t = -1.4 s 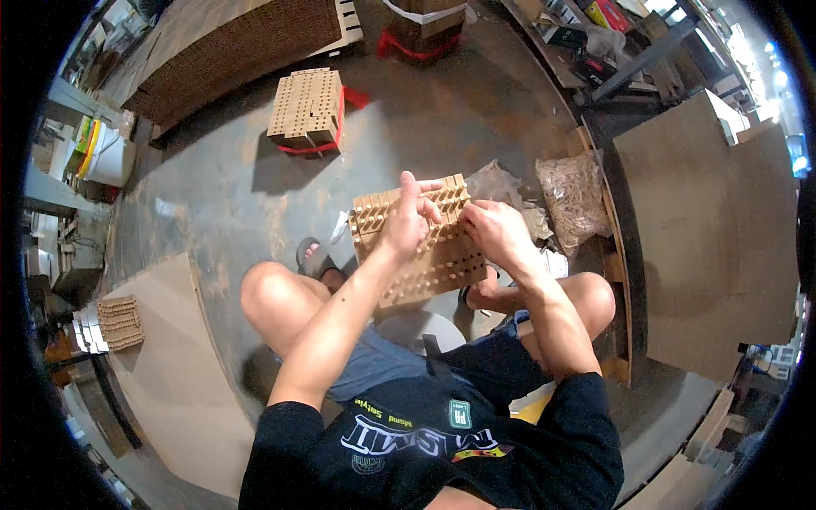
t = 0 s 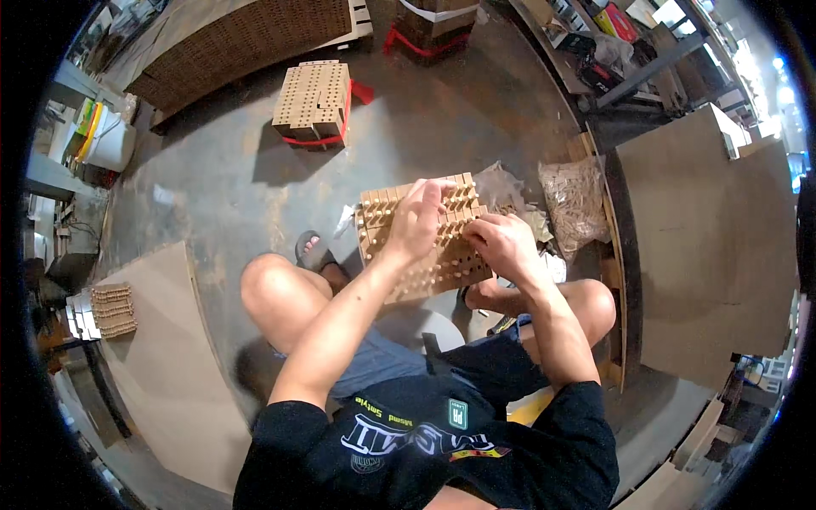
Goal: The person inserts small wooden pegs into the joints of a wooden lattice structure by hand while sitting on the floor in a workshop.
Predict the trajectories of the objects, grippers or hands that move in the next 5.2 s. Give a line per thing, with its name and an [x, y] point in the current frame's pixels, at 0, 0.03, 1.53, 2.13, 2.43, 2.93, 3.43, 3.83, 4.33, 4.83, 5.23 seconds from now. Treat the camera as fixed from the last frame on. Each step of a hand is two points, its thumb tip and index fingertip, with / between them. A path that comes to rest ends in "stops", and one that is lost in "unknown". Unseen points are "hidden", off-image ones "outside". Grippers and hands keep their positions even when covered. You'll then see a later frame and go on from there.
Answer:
handful of small wooden pegs: hidden hidden hidden [524, 227] [559, 178] [436, 217] [442, 209] [401, 218] [408, 218] [430, 226] [435, 237]
left hand: [431, 182]/[450, 184] [431, 181]/[450, 184] [441, 228]/[419, 201] [443, 215]/[435, 179] [438, 182]/[454, 175] [412, 199]/[448, 191] [423, 195]/[442, 200] [391, 190]/[407, 201] [398, 192]/[413, 205] [422, 196]/[440, 210] [433, 200]/[451, 213]
right hand: [474, 235]/[474, 231] [473, 236]/[472, 231] [476, 227]/[479, 208] [540, 203]/[532, 209] [572, 144]/[554, 158] [422, 205]/[426, 196] [454, 182]/[450, 169] [494, 202]/[497, 195] [485, 217]/[482, 209] [468, 220]/[466, 200] [448, 233]/[447, 216]

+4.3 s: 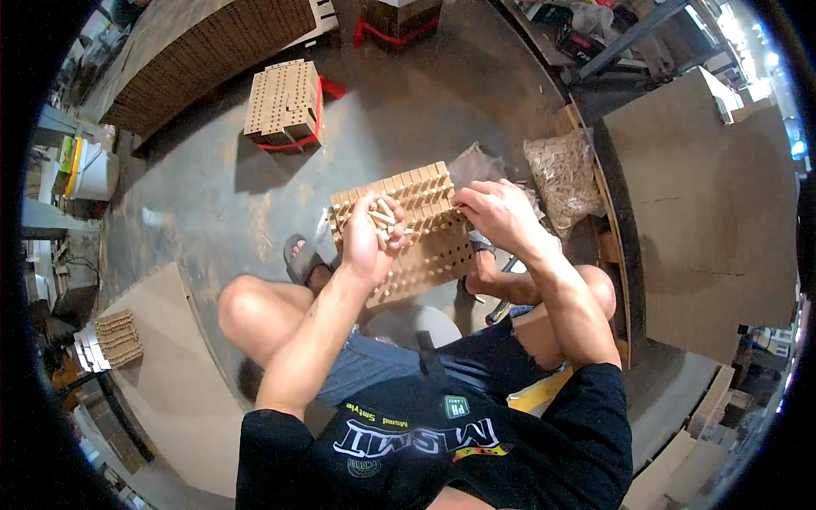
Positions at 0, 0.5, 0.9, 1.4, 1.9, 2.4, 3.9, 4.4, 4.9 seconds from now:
handful of small wooden pegs: [384, 217] [406, 223] [413, 234] [415, 237] [420, 234] [411, 223] [409, 221] stops
small wooden peg: hidden hidden hidden hidden hidden [439, 190] [459, 220] hidden hidden
left hand: [370, 190]/[388, 203] [396, 193]/[416, 205] [407, 196]/[427, 207] [411, 195]/[429, 208] [415, 202]/[430, 209] [404, 190]/[425, 199] [402, 187]/[418, 196] stops
right hand: [466, 207]/[462, 199] [445, 214]/[441, 192] [425, 229]/[423, 211] [434, 228]/[431, 208] [431, 229]/[432, 216] [458, 193]/[456, 184] [469, 224]/[466, 214] [465, 227]/[459, 220] [460, 226]/[457, 221]

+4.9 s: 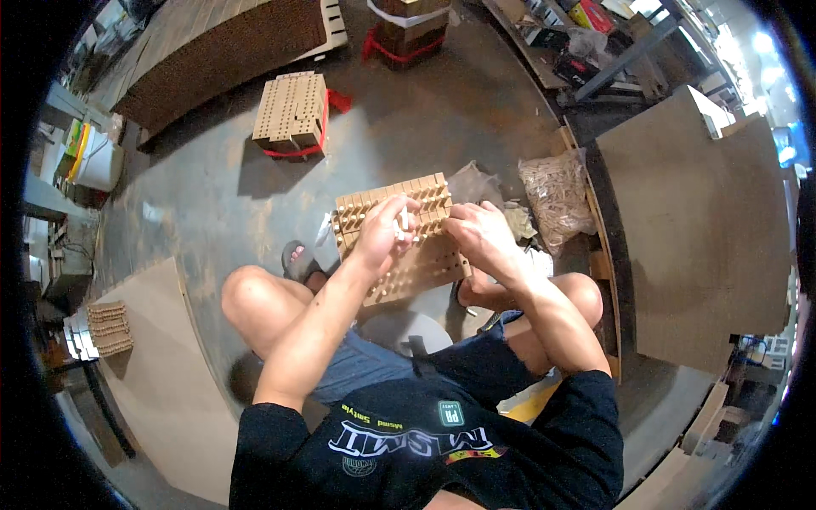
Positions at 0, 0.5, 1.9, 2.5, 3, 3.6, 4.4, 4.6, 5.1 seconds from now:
left hand: [400, 196]/[413, 203] [393, 195]/[406, 203] [399, 196]/[412, 203] [411, 145]/[421, 165] [671, 397]/[569, 377] [553, 100]/[534, 139] [443, 181]/[460, 192] [444, 178]/[457, 184] [432, 187]/[448, 202]
right hand: [455, 235]/[453, 229] [466, 201]/[453, 204] [459, 196]/[439, 200] [515, 159]/[497, 145] [533, 144]/[516, 130] [545, 160]/[543, 138] [440, 211]/[441, 199] [442, 203]/[442, 196] [473, 219]/[472, 209]

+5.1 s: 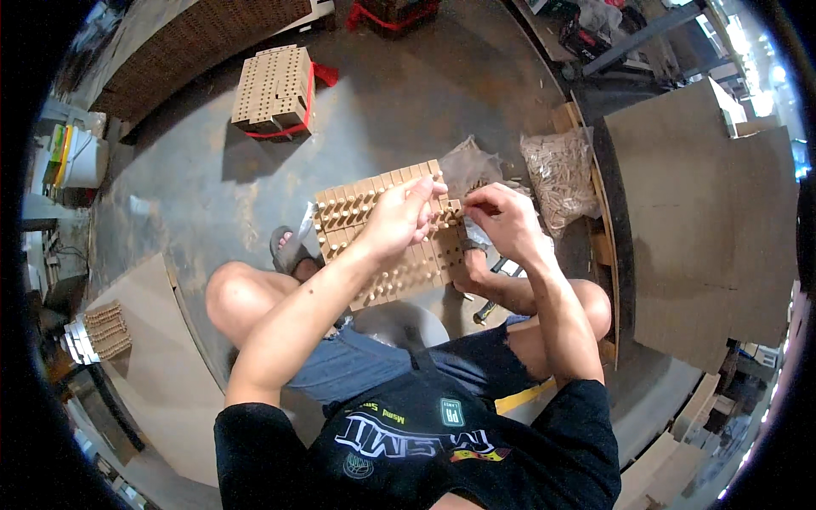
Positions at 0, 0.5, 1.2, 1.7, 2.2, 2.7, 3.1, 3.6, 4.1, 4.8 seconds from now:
left hand: [425, 176]/[444, 191] [422, 176]/[443, 193] [433, 166]/[457, 179] [434, 174]/[457, 183] [429, 175]/[451, 187] unknown
right hand: [471, 210]/[470, 199] [466, 215]/[462, 205] [440, 217]/[437, 197] [449, 206]/[446, 195] [486, 203]/[483, 193] [474, 230]/[473, 225] [468, 228]/[468, 217] [435, 241]/[440, 214] [488, 236]/[492, 233] [467, 245]/[471, 239]

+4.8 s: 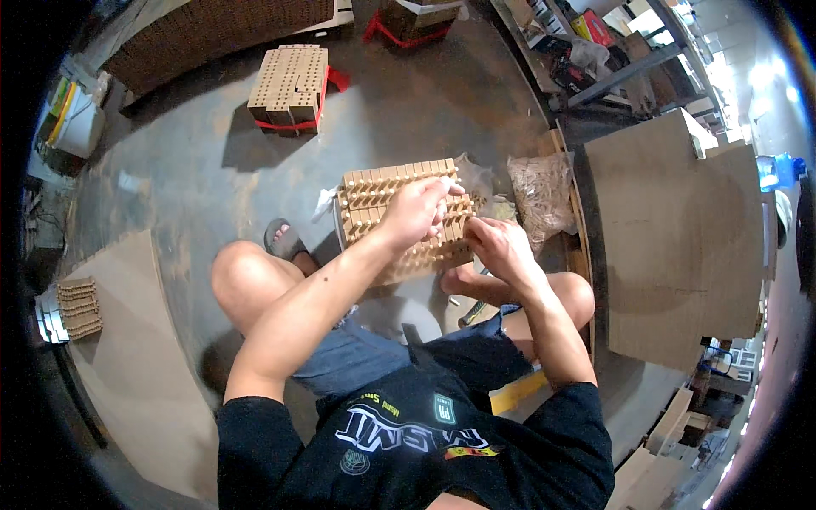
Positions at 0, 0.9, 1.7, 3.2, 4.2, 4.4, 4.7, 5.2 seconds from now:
small wooden peg: hidden [460, 202] [478, 249] hidden hidden hidden hidden hidden
left hand: [443, 177]/[461, 191] [444, 174]/[468, 199] [444, 178]/[457, 196] [440, 161]/[465, 193] [430, 161]/[466, 193] [437, 157]/[477, 186] [427, 149]/[461, 179] [434, 155]/[461, 185]
right hand: [472, 237]/[475, 232] [468, 204]/[469, 197] [484, 251]/[487, 247] [473, 241]/[476, 236] [439, 232]/[443, 208] [440, 220]/[444, 207] [483, 219]/[484, 214] [472, 265]/[469, 255]

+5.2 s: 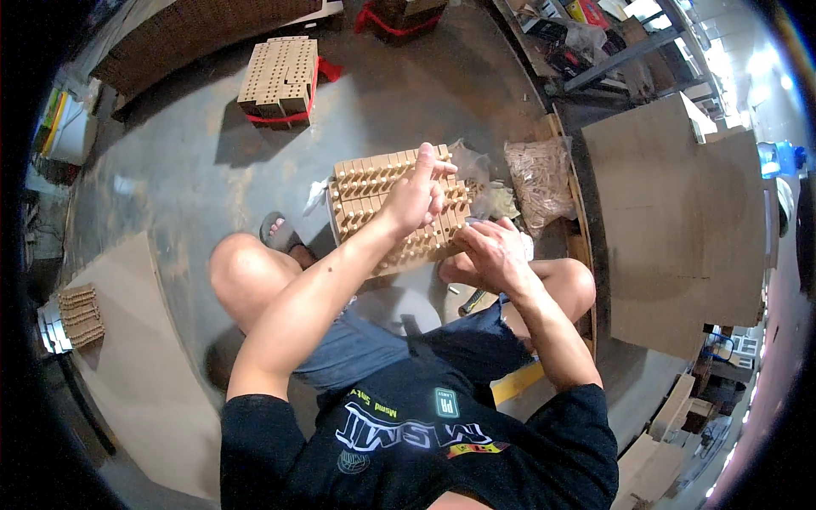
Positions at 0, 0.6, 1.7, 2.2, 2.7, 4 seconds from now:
right hand: [469, 254]/[465, 244] [448, 230]/[452, 221] [466, 243]/[463, 229] [468, 207]/[467, 191] [432, 233]/[434, 213] [453, 249]/[451, 235]

